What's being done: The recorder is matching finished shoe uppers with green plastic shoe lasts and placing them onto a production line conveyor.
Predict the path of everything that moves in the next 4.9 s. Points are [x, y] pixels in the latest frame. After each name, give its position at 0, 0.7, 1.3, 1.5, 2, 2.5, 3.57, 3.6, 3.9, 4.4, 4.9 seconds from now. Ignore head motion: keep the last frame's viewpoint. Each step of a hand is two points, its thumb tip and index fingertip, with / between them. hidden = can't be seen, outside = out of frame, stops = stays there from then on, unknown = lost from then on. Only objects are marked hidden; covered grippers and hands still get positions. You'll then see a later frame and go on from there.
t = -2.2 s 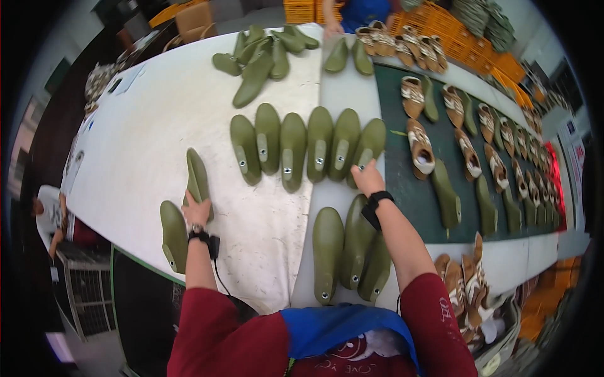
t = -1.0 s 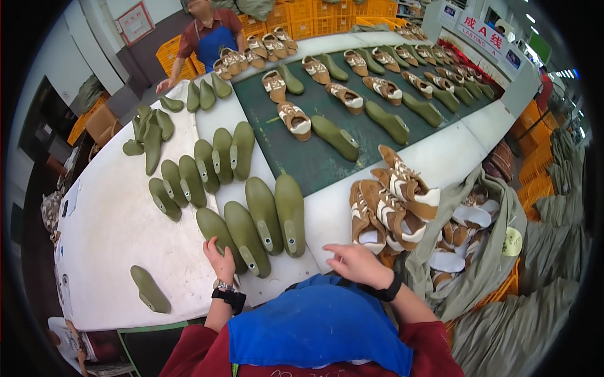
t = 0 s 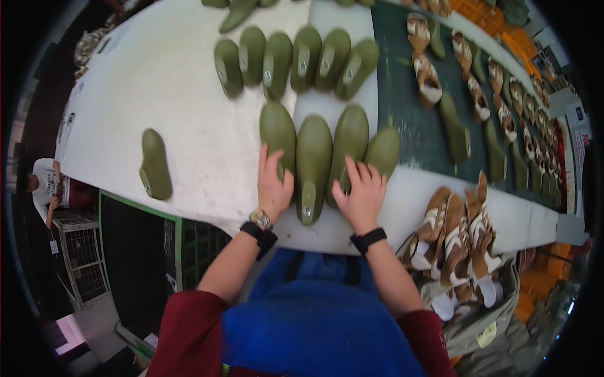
green plastic shoe last: [277, 141] [283, 156] stops
green plastic shoe last: [155, 164] [157, 154] [252, 153] [251, 157] stops
green plastic shoe last: [380, 158] [381, 166] [385, 169] [384, 170] [383, 174] [397, 121] [421, 135] stops
green plastic shoe last: [348, 151] [349, 162] [351, 158] [354, 155] [354, 153] [354, 164] stops
brown and white shoe upper: [481, 231] [481, 231] [481, 231] [481, 231] [481, 231] [481, 231] [489, 234] [492, 231] [482, 239] [476, 251] [467, 245]
left hand: [286, 173]/[280, 154] [173, 158]/[142, 147] [261, 181]/[244, 157] [258, 179]/[239, 155] [358, 189]/[360, 164] [340, 192]/[330, 163] [431, 239]/[448, 208] [446, 251]/[465, 216] [472, 246]/[479, 225] [465, 260]/[498, 228] [473, 250]/[483, 219]
right hand: [339, 183]/[350, 160] [347, 184]/[357, 162] [344, 179]/[356, 159] [339, 177]/[353, 157] [347, 209]/[367, 178] [395, 143]/[401, 127] [462, 278]/[478, 278] [457, 281]/[474, 283] [475, 293]/[486, 284] [495, 267]/[502, 257] [477, 259]/[485, 248]

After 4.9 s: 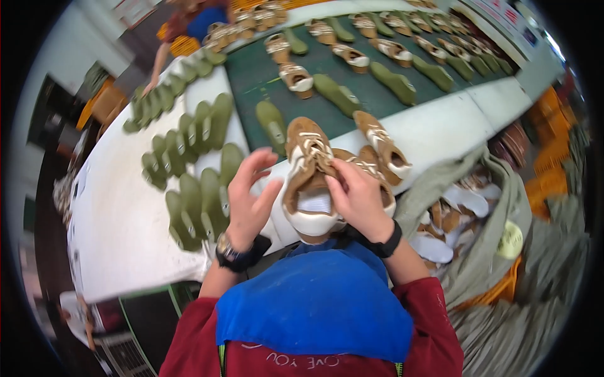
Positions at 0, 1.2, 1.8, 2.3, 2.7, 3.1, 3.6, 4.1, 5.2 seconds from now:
brown and white shoe upper: [310, 177] [237, 111] [239, 103] [258, 99] stops
brown and white shoe upper: hidden hidden hidden hidden [433, 275] [429, 282] [426, 239] [379, 184] [281, 191]
left hand: [280, 178]/[266, 151] [250, 125]/[239, 115] [241, 115]/[238, 106] [277, 154]/[284, 136] [279, 184]/[287, 165] [290, 198]/[299, 181] [371, 264]/[396, 221] [354, 204]/[359, 169] [268, 201]/[261, 194]
right hand: [326, 180]/[329, 165] [418, 269]/[422, 266] [431, 282]/[445, 280] [419, 279]/[419, 280] [420, 283]/[443, 289] [433, 292]/[429, 283] [403, 292]/[417, 250] [384, 223]/[397, 206] [519, 269]/[529, 279]

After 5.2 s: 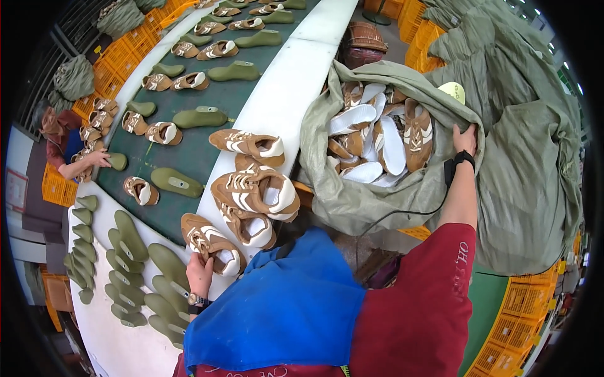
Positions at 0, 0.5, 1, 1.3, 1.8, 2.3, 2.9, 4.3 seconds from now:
brown and white shoe upper: [417, 134] [410, 145] [314, 158] [274, 210] [321, 134] [360, 155] stops
left hand: [211, 260]/[202, 259] [211, 263]/[202, 258] [196, 219]/[176, 197] [244, 235]/[251, 197] [248, 219]/[242, 187] [271, 258]/[273, 236] [310, 224]/[303, 205] [337, 194]/[333, 175]
right hand: [455, 124]/[471, 122] [410, 152]/[430, 148] [373, 156]/[363, 133] [289, 146]/[284, 124] [311, 191]/[321, 177] [389, 147]/[393, 132] [419, 94]/[422, 85] [404, 94]/[400, 86]

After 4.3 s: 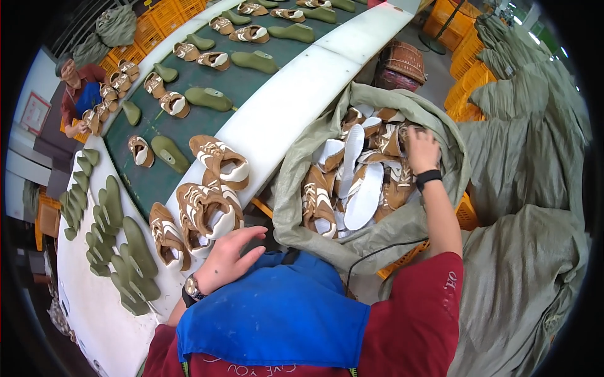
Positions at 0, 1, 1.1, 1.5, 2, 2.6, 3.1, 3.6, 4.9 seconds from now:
brown and white shoe upper: [319, 201] [319, 201] [319, 201] [319, 201] [319, 201] [319, 201] [319, 201] [326, 193] [223, 204]
brown and white shoe upper: [404, 143] [233, 196] [229, 203] [295, 211] [275, 188] [273, 137] stops
brown and white shoe upper: hidden hidden hidden hidden hidden [343, 163] [343, 163] [343, 163] [343, 138]
left hand: [261, 251]/[264, 230] [197, 172]/[212, 167] [195, 170]/[206, 166] [206, 191]/[215, 171] [193, 199]/[204, 198] [204, 239]/[208, 232] [248, 240]/[251, 232] [260, 237]/[262, 219] [216, 239]/[201, 210]
right hand: [412, 143]/[411, 132] [265, 263]/[276, 252] [260, 267]/[271, 254] [363, 181]/[335, 182] [334, 148]/[305, 147] [289, 167]/[289, 153] [334, 224]/[335, 208] [344, 215]/[349, 217] [332, 150]/[341, 147]

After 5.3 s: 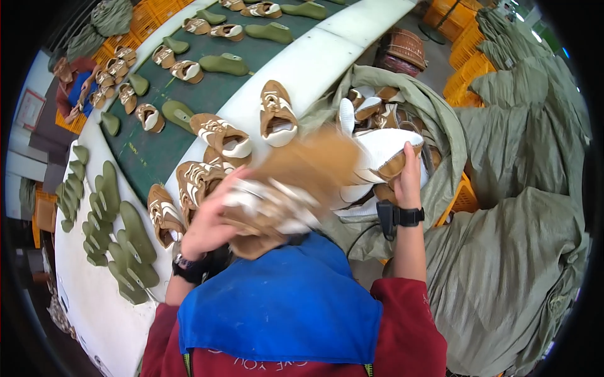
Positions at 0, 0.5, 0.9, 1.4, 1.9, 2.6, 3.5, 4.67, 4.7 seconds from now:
green plastic shoe last: [138, 232] [138, 232] [138, 232] [138, 232] [138, 232] [138, 232] [141, 225] [145, 151] [145, 151]
brown and white shoe upper: [288, 193] [326, 223] [204, 158] [100, 182] [87, 175] [76, 190] [76, 190] hidden hidden
brown and white shoe upper: [382, 156] [318, 167] [142, 193] [74, 201] [68, 180] [64, 196] [64, 196] hidden hidden
left hand: [246, 229]/[255, 204] [274, 208]/[274, 195] [195, 199]/[193, 182] [106, 204]/[111, 198] [81, 184]/[81, 182] [123, 232]/[116, 216] [170, 245]/[154, 237] [179, 245]/[165, 222] [180, 244]/[166, 222]
right hand: [408, 145]/[403, 137] [396, 142]/[366, 115] [245, 168]/[240, 141] [191, 200]/[189, 168] [234, 220]/[240, 205] [190, 240]/[188, 228] [153, 237]/[148, 217] [111, 195]/[107, 185] [113, 200]/[109, 188]

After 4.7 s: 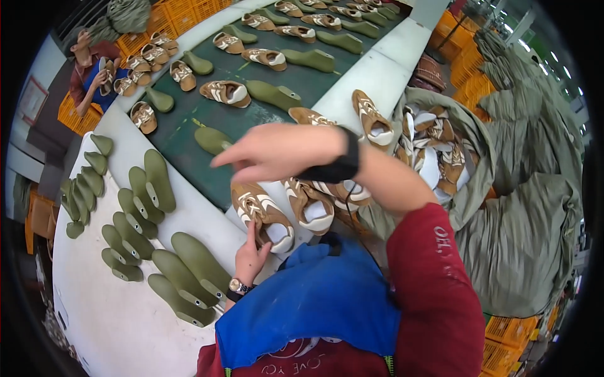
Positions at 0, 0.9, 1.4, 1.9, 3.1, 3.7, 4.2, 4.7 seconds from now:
brown and white shoe upper: [262, 216] [248, 218] stops
brown and white shoe upper: [372, 118] [353, 110] [305, 167] [328, 168] [196, 159] [188, 134] stops
left hand: [269, 246]/[251, 221] [290, 195]/[273, 166] [292, 180]/[295, 169] [321, 192]/[315, 152] [208, 171]/[193, 168] [207, 197]/[194, 183] [224, 277]/[200, 272] [262, 224]/[249, 208]
right hand: [243, 177]/[224, 163] [355, 186]/[356, 172] [340, 190]/[349, 159] [340, 186]/[340, 152] [385, 154]/[381, 146] [366, 168]/[362, 160] [352, 177]/[346, 164] [349, 180]/[343, 153]

